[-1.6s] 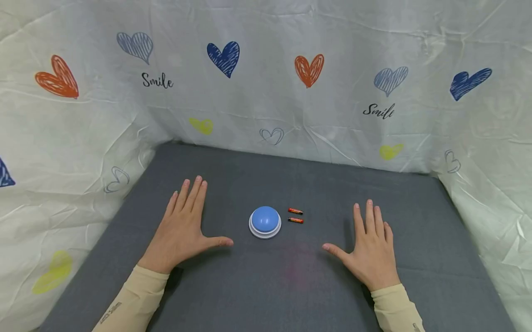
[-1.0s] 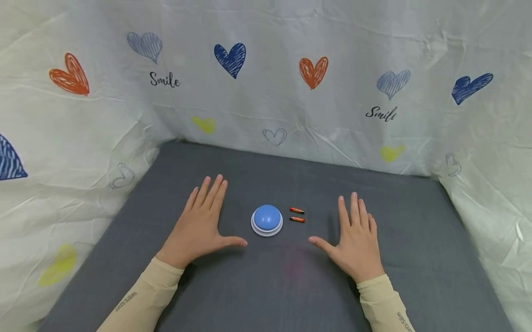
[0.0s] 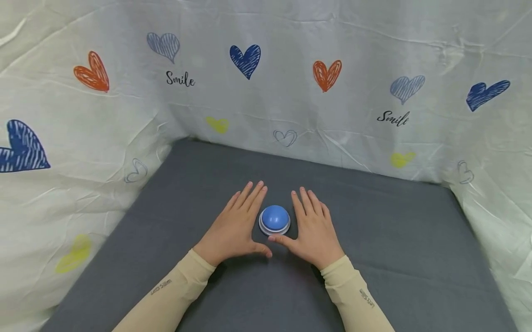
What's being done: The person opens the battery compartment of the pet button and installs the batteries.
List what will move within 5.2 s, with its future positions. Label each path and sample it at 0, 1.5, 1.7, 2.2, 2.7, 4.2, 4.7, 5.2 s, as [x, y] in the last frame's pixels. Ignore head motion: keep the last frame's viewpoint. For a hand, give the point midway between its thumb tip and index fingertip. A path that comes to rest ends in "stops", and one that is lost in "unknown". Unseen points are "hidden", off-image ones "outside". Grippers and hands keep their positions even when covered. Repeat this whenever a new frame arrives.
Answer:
right hand: [267, 213] [266, 218] [266, 218] [263, 218] [268, 214] [265, 214] [265, 215] [257, 223]

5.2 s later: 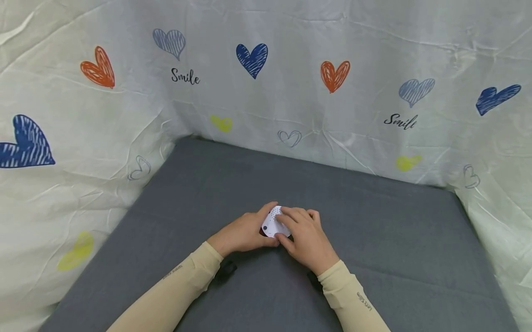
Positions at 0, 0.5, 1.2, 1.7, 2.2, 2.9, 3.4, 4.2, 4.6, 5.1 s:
white battery cover: [277, 230] [277, 231] [276, 231] [276, 231] [277, 230] [277, 227] [315, 227] hidden hidden [344, 239]
orange and black battery: [308, 213] [308, 213] [308, 213] [308, 213] [308, 213] [308, 213] [308, 213] [308, 213] [310, 215] [287, 224]
right hand: [261, 223] [262, 226] [261, 227] [262, 228] [264, 227] [266, 228] [300, 228] [299, 213] [295, 214] [275, 222]

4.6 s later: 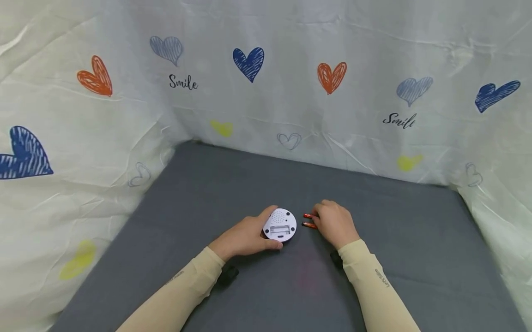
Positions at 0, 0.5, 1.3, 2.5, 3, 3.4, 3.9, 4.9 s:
orange and black battery: [310, 217] [287, 227] [281, 229] stops
right hand: [296, 216] [275, 225] [269, 225] [274, 219] [274, 221] [275, 220] [274, 221] [291, 221]

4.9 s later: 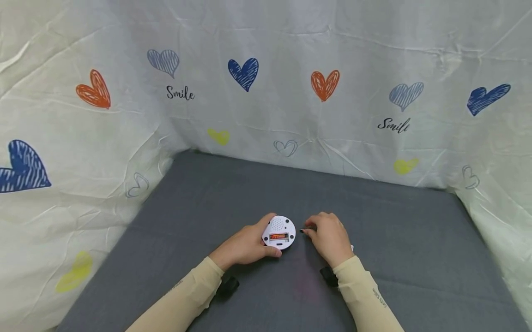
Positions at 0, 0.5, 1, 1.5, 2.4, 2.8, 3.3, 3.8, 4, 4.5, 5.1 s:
white battery cover: [352, 248] [352, 248] [352, 248] [352, 248] [352, 248] [352, 248] [352, 248] [352, 248] [352, 248] [339, 246] [335, 245]
orange and black battery: [305, 231] [306, 227] [279, 233] [272, 240] [281, 240] stops
right hand: [288, 227] [290, 226] [262, 233] [256, 238] [263, 226] [264, 229] [266, 233] [269, 233] [271, 229] [315, 246] [321, 248]

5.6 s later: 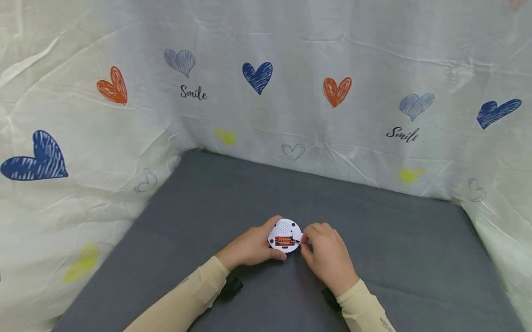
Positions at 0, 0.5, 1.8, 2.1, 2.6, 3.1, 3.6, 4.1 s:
blue and white pet button: [284, 235] [282, 235] [286, 234] [286, 235] [286, 238] [288, 236] [290, 230] [292, 226]
white battery cover: [298, 236] [281, 241] [284, 242] [284, 242] [286, 245] [287, 244] [291, 237] [292, 233]
right hand: [287, 241] [270, 245] [279, 230] [279, 230] [280, 233] [280, 230] [282, 225] [284, 223]

